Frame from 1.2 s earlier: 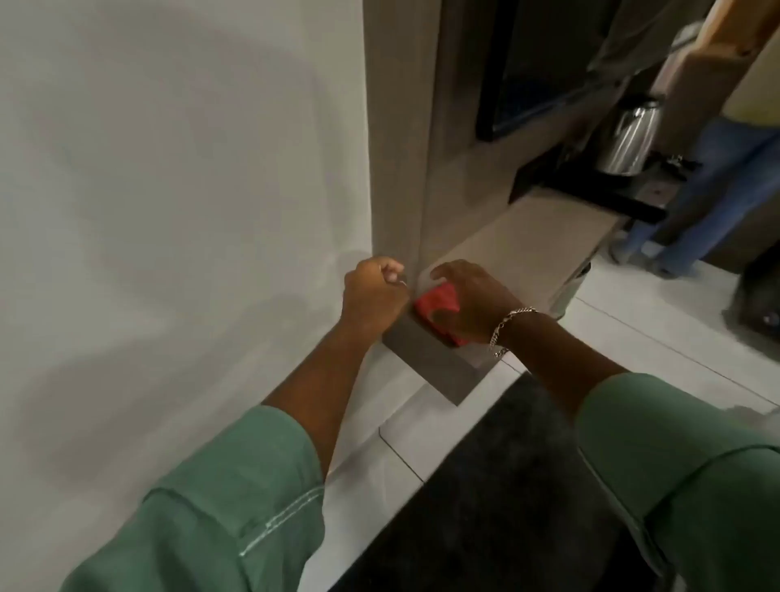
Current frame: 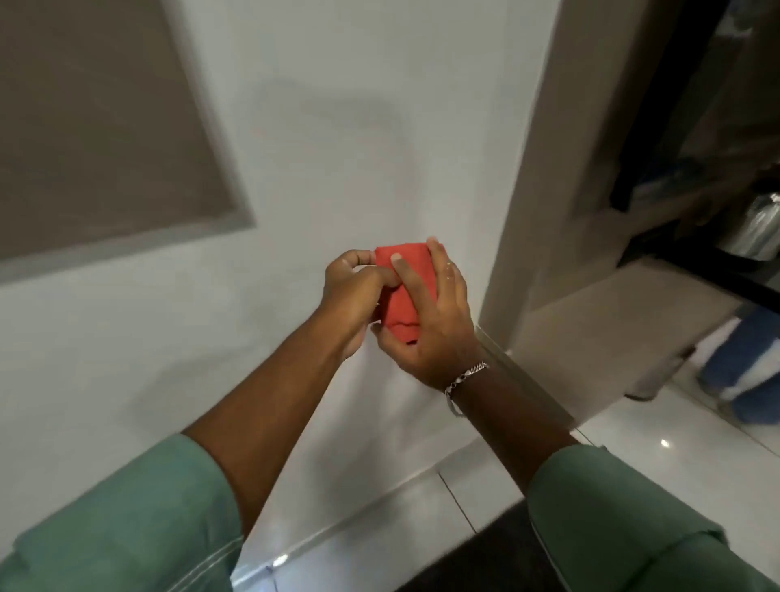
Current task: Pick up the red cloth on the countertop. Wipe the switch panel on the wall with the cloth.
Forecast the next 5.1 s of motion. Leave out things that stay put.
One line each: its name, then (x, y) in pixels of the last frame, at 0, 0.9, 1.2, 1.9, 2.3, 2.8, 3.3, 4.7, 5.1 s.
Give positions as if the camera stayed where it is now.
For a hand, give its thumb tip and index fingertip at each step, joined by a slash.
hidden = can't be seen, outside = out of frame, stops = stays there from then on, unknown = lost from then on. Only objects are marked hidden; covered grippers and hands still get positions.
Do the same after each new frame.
folded red cloth: (406, 289) outside outside outside outside outside outside outside outside
right hand: (376, 323)/(396, 256) outside outside outside outside outside outside outside outside

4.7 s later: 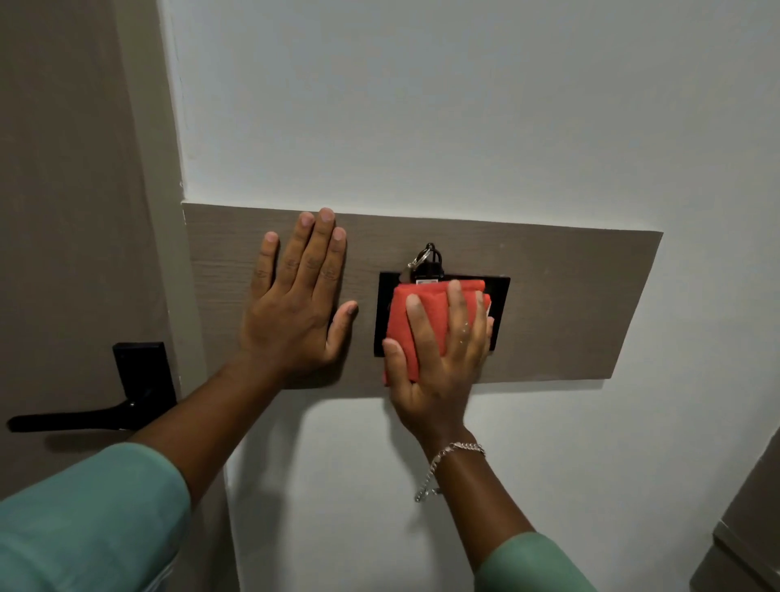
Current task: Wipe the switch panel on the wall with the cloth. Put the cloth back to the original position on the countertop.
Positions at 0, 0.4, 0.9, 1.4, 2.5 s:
folded red cloth: (436, 330) (460, 325) (484, 338) (574, 437) outside
left hand: (350, 295)/(331, 226) (351, 297)/(333, 228) (402, 365)/(404, 355) (576, 426)/(576, 416) (774, 565)/(750, 540)
right hand: (400, 337)/(424, 297) (435, 325)/(453, 284) (468, 339)/(497, 292) (604, 437)/(626, 394) outside

